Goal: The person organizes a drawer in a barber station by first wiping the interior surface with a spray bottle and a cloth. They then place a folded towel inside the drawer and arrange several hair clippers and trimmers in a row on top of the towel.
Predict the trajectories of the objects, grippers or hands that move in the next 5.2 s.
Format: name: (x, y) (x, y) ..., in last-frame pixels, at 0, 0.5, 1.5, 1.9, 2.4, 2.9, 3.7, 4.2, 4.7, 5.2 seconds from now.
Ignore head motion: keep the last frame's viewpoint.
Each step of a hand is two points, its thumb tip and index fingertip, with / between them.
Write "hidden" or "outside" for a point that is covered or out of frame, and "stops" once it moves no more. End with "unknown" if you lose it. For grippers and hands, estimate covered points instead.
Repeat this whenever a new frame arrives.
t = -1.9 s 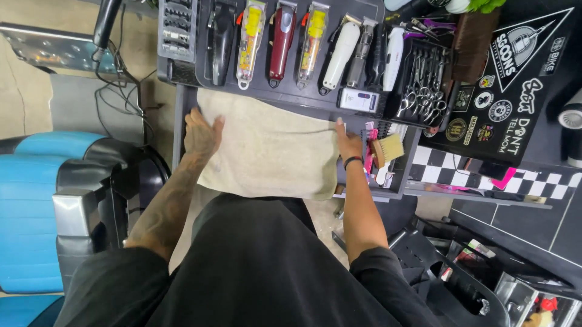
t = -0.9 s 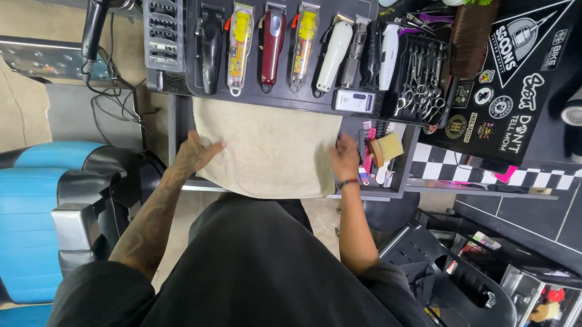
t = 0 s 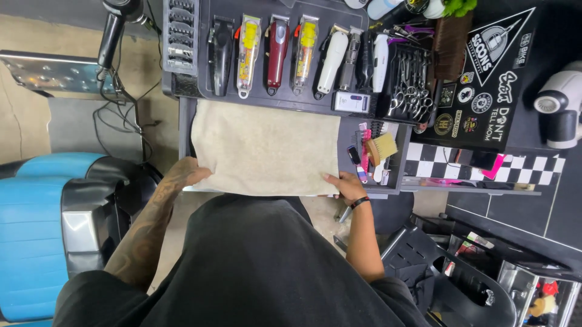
beige towel: (265, 150) (263, 144) (271, 142) (268, 136) (260, 147) (270, 144) (263, 135) (264, 144) (267, 146) (263, 163)
left hand: (214, 177)/(196, 168) (199, 170)/(190, 151) (204, 88)/(207, 86) (212, 98)/(207, 90) (219, 167)/(212, 171) (222, 105)/(213, 110) (221, 157)/(219, 157) (208, 121)/(193, 113) (202, 133)/(198, 137) (180, 160)/(185, 154)
right hand: (324, 173)/(328, 175) (324, 174)/(333, 172) (332, 119)/(332, 113) (335, 114)/(339, 111) (324, 172)/(330, 169) (333, 118)/(335, 119) (326, 161)/(329, 158) (325, 129)/(331, 132) (345, 145)/(347, 135) (338, 164)/(342, 156)

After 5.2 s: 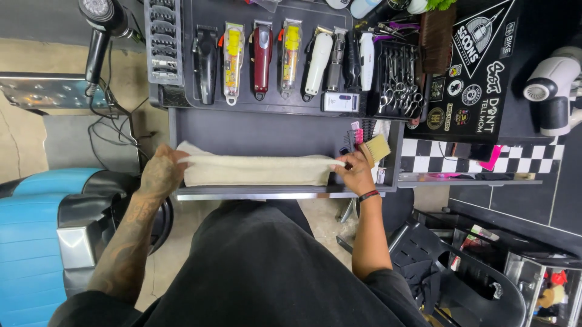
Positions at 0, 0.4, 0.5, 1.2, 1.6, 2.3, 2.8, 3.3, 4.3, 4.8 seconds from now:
beige towel: (257, 168) (260, 143) (259, 143) (262, 148) (262, 153) (259, 160) (260, 164) (259, 149) stops
left hand: (174, 170)/(178, 163) (201, 150)/(188, 137) (203, 158)/(187, 142) (199, 139)/(187, 119) (197, 146)/(190, 140) (190, 160)/(182, 132) (184, 164)/(186, 152) (186, 122)/(184, 123) (196, 174)/(195, 176) (216, 174)/(204, 152)
right hand: (333, 165)/(337, 157) (328, 146)/(340, 142) (325, 150)/(339, 146) (329, 134)/(336, 138) (332, 140)/(342, 131) (338, 158)/(343, 142) (337, 172)/(342, 162) (331, 130)/(336, 123) (321, 173)/(337, 158) (320, 175)/(336, 163)

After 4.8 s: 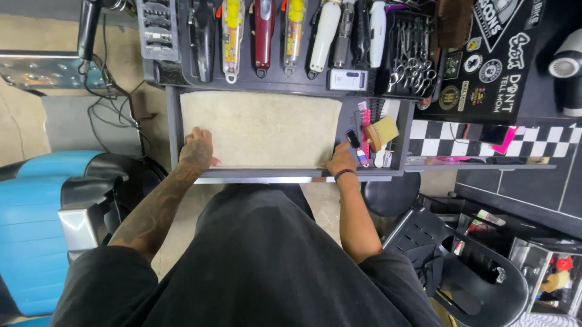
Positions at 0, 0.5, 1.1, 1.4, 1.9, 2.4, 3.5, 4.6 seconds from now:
beige towel: (261, 130) (262, 129) (259, 128) (259, 127) (260, 129) (261, 128) (248, 137) (248, 137)
black hair clipper: (204, 42) (204, 42) (204, 42) (204, 42) (204, 42) (204, 42) (187, 60) (187, 135)
left hand: (218, 160)/(205, 137) (197, 141)/(197, 144) (190, 142)/(189, 144) (194, 142)/(194, 140) (197, 158)/(196, 163) (207, 160)/(207, 160) (197, 209)/(198, 200) (201, 178)/(198, 173)
right hand: (323, 161)/(341, 149) (311, 162)/(313, 159) (320, 160)/(327, 151) (319, 160)/(326, 151) (325, 160)/(329, 149) (329, 161)/(325, 155) (197, 88)/(203, 58) (179, 149)/(199, 145)

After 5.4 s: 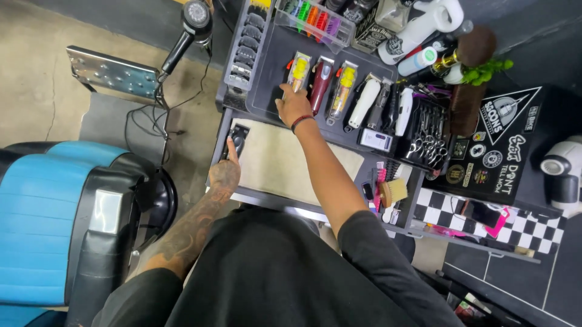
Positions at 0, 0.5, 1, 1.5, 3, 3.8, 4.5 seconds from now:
clear and yellow hair clipper: (296, 74) (278, 131) (253, 153) (255, 153) (252, 151) (257, 156) (257, 156)
maroon hair clipper: (320, 85) (320, 85) (320, 85) (320, 85) (269, 154) (272, 164) (272, 164)
clear and yellow hair clipper: (342, 92) (342, 92) (342, 92) (342, 92) (342, 92) (342, 92) (331, 99)
left hand: (230, 166)/(227, 142) (234, 169)/(231, 142) (234, 182)/(230, 158) (235, 184)/(239, 168) (251, 177)/(245, 160) (249, 179)/(245, 155) (250, 179)/(244, 154)
right hand: (278, 100)/(281, 86) (274, 153)/(273, 137) (245, 170)/(249, 154) (245, 166)/(262, 138) (256, 167)/(280, 142) (302, 123)/(310, 109) (329, 98)/(332, 100)

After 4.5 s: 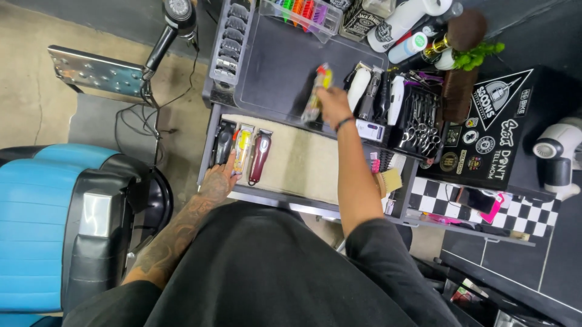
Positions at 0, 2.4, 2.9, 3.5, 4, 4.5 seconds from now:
clear and yellow hair clipper: (317, 93) (278, 164) stops
white hair clipper: (357, 86) (357, 86) (358, 97) (336, 144) (302, 167) (300, 166)
right hand: (315, 91)/(320, 93) (267, 171)/(286, 165) (340, 112)/(355, 107) (325, 162)/(351, 131) (291, 183)/(304, 157) (288, 186)/(301, 161)

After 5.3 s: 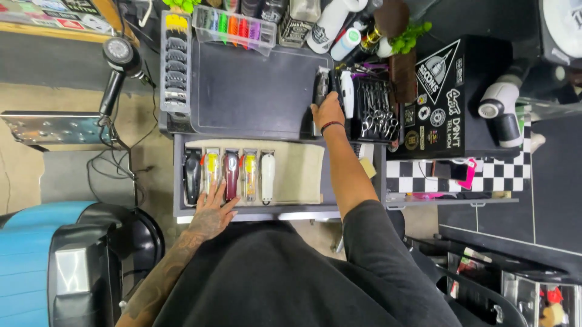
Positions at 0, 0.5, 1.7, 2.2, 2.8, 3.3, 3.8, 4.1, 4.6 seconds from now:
silver metal trimmer: (321, 89) (320, 91) (289, 167) (281, 168) (281, 173) stops
right hand: (313, 105)/(329, 98) (347, 97)/(353, 89) (287, 182)/(296, 159) (278, 184)/(289, 162) (276, 189)/(289, 172) (280, 182)/(291, 162) (282, 178)/(293, 163) (334, 96)/(339, 88) (326, 91)/(340, 70)

